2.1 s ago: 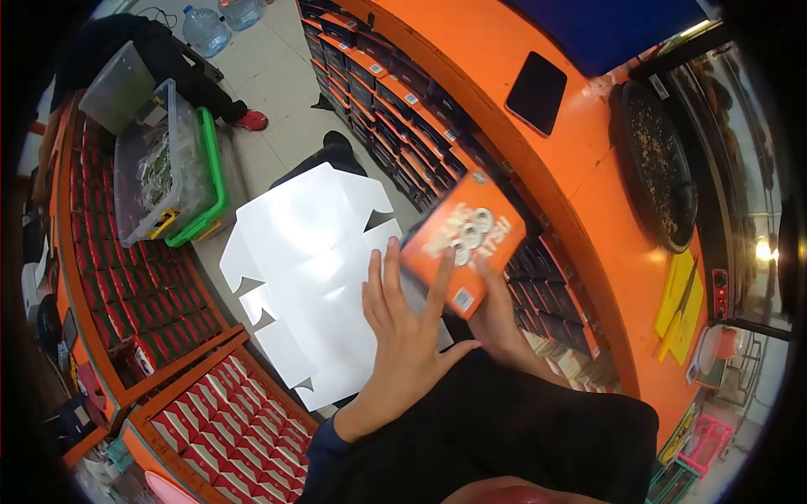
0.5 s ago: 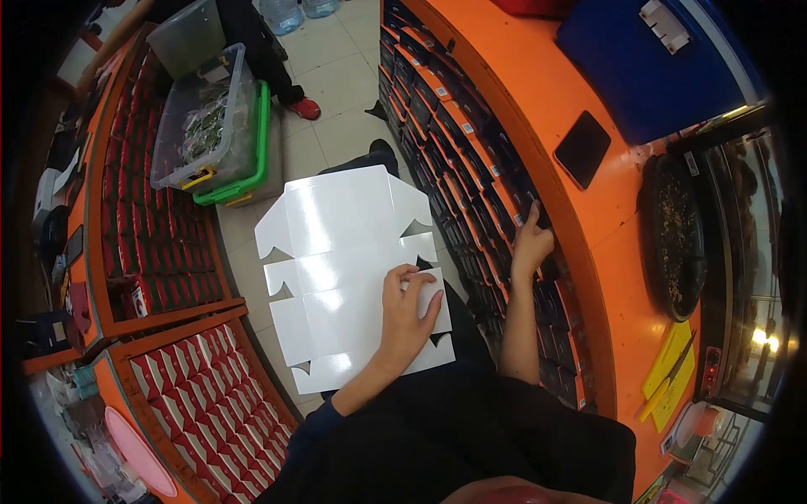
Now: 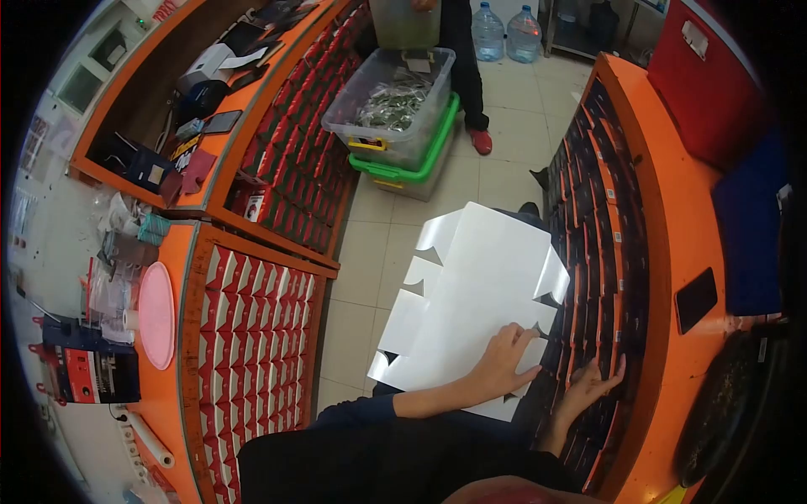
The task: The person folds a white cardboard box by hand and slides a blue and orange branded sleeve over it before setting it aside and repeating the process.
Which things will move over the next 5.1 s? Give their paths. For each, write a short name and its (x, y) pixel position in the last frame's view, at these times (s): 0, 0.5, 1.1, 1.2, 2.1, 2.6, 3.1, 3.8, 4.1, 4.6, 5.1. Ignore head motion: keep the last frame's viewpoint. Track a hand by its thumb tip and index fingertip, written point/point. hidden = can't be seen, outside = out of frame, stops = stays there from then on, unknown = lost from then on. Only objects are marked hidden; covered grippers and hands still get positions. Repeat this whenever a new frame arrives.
orange and blue cardboard box, white inside: (469, 306) (487, 307) (508, 246) (506, 237) (530, 310) (508, 260) (484, 291) (489, 265) (476, 284) (500, 299) (467, 295)
left hand: (535, 366)/(539, 331) (511, 359)/(516, 356) (547, 330)/(550, 317) (555, 340)/(558, 321) (516, 357)/(528, 276) (495, 354)/(540, 310) (479, 340)/(486, 330) (507, 332)/(518, 307) (513, 357)/(536, 343) (450, 303)/(463, 286) (463, 286)/(449, 259)
right hand: (597, 362)/(620, 355) (596, 348)/(628, 328) (554, 362)/(583, 313) (562, 359)/(586, 305) (514, 386)/(532, 323) (580, 307)/(622, 273) (515, 341)/(529, 329) (509, 342)/(547, 331) (519, 357)/(629, 295) (557, 331)/(598, 280) (532, 307)/(563, 281)

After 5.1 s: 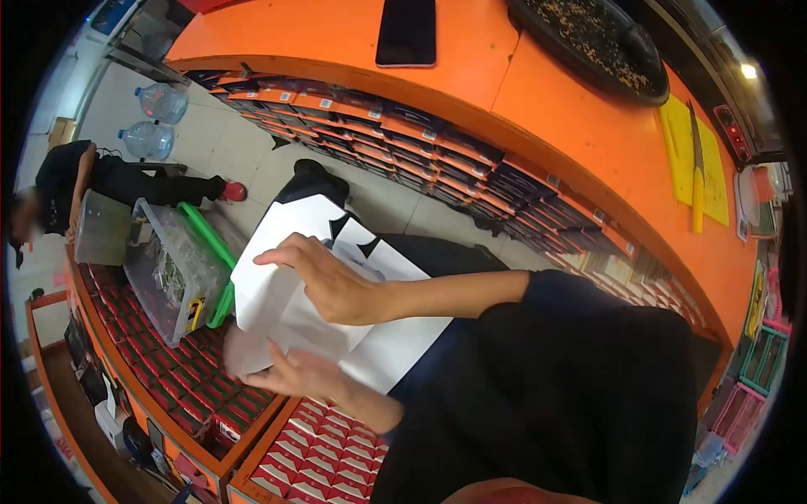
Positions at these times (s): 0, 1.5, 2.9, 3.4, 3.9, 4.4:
orange and blue cardboard box, white inside: (303, 315) (317, 315) (493, 188) (488, 152) hidden hidden
orange and blue cardboard box, white inside: (378, 330) (378, 330) (378, 330) (378, 330) (323, 307) (287, 299)
left hand: (266, 344)/(241, 348) (350, 348)/(310, 317) (486, 205)/(443, 182) (427, 246)/(386, 216) (405, 282)/(369, 264) (342, 310)/(325, 292)
right hand: (299, 286)/(263, 261) (364, 326)/(295, 310) (510, 227)/(529, 192) (492, 160)/(524, 139) (457, 240)/(451, 221) (398, 339)/(360, 290)

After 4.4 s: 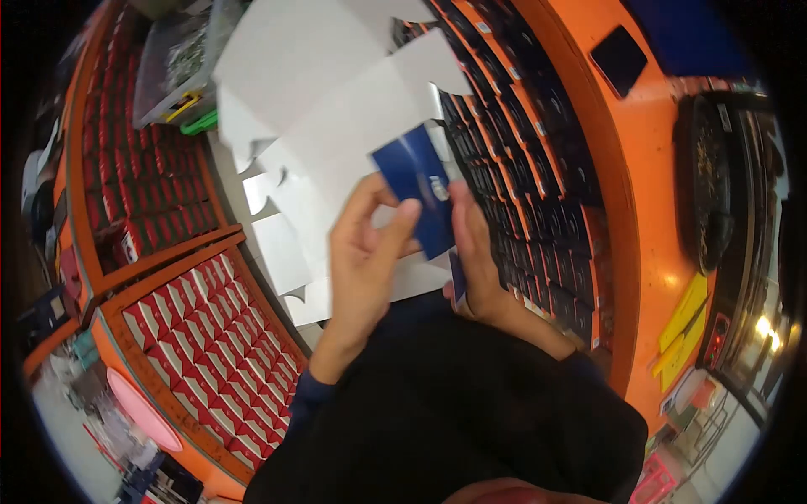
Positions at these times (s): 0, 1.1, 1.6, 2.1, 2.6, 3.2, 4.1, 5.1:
orange and blue cardboard box, white inside: (353, 145) (403, 130) (318, 150) (315, 166) (294, 159) (271, 167) (317, 198) (341, 216)
left hand: (413, 204)/(403, 171) (260, 246)/(100, 204) (337, 222)/(345, 172) (344, 233)/(343, 219) (307, 219)/(293, 171) (379, 250)/(383, 219) (271, 188)/(229, 189) (342, 272)/(322, 193)
right hand: (428, 274)/(458, 201) (428, 236)/(430, 133) (389, 258)/(377, 214) (404, 238)/(391, 217) (397, 260)/(392, 281) (385, 299)/(423, 203) (388, 164)/(385, 105) (381, 233)/(349, 166)

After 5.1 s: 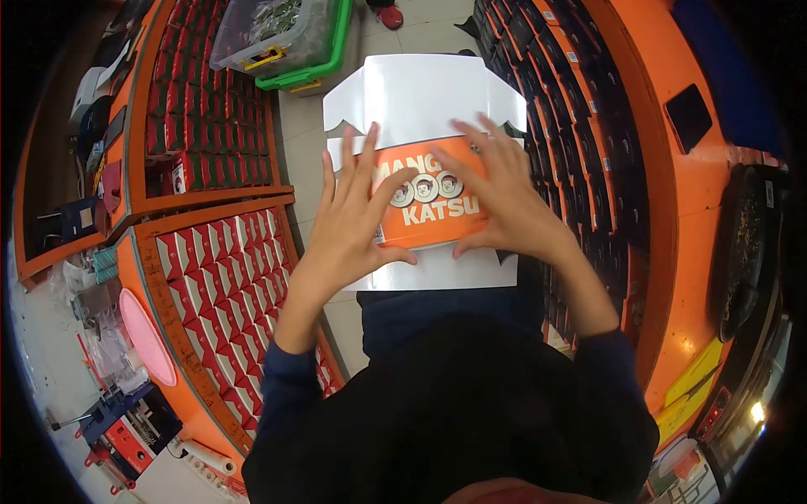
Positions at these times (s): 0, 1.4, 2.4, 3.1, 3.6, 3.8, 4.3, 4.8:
orange and blue cardboard box, white inside: (426, 193) (598, 312) (624, 295) (629, 266) hidden hidden hidden hidden
blue cardboard box, white inside: (426, 126) (426, 126) (426, 126) (454, 173) (442, 159) (446, 146) (451, 148) (450, 108)
left hand: (409, 247)/(414, 167) (567, 286)/(572, 246) (611, 292)/(617, 251) (521, 227)/(520, 177) (489, 217)/(484, 209) (469, 205)/(473, 197) (490, 206)/(485, 185) (503, 197)/(497, 182)
right hand: (455, 220)/(446, 149) (608, 340)/(601, 328) (609, 304)/(635, 313) (585, 306)/(595, 298) (551, 219)/(551, 190) (573, 340)/(524, 246) (561, 223)/(536, 181) (508, 225)/(535, 167)

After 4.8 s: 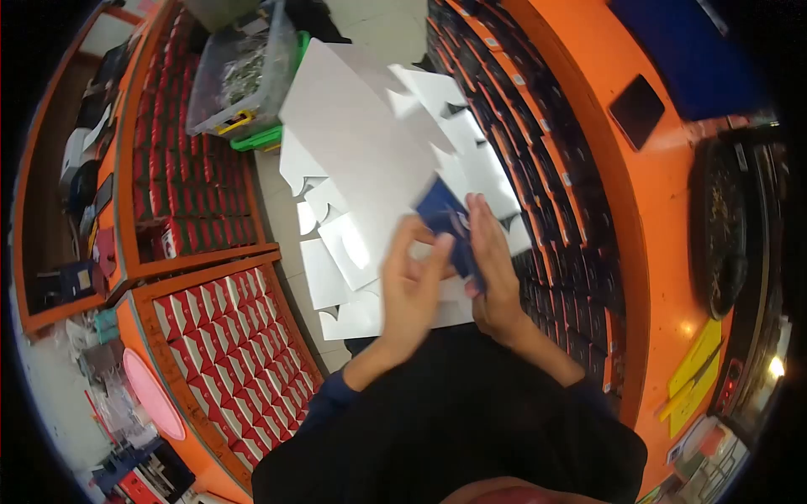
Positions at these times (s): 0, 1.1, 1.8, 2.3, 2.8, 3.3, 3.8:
blue cardboard box, white inside: (385, 170) (310, 285) (303, 188) (324, 214) (321, 204) (339, 202) (332, 155)
left hand: (447, 242)/(442, 228) (356, 374)/(328, 338) (352, 246)/(344, 186) (371, 265)/(374, 257) (372, 266)/(371, 254) (347, 256)/(351, 233) (378, 242)/(358, 193)
right hand: (459, 264)/(473, 208) (420, 400)/(361, 339) (408, 244)/(408, 172) (404, 272)/(410, 255) (410, 255)/(355, 215) (417, 235)/(451, 261) (395, 241)/(412, 233)

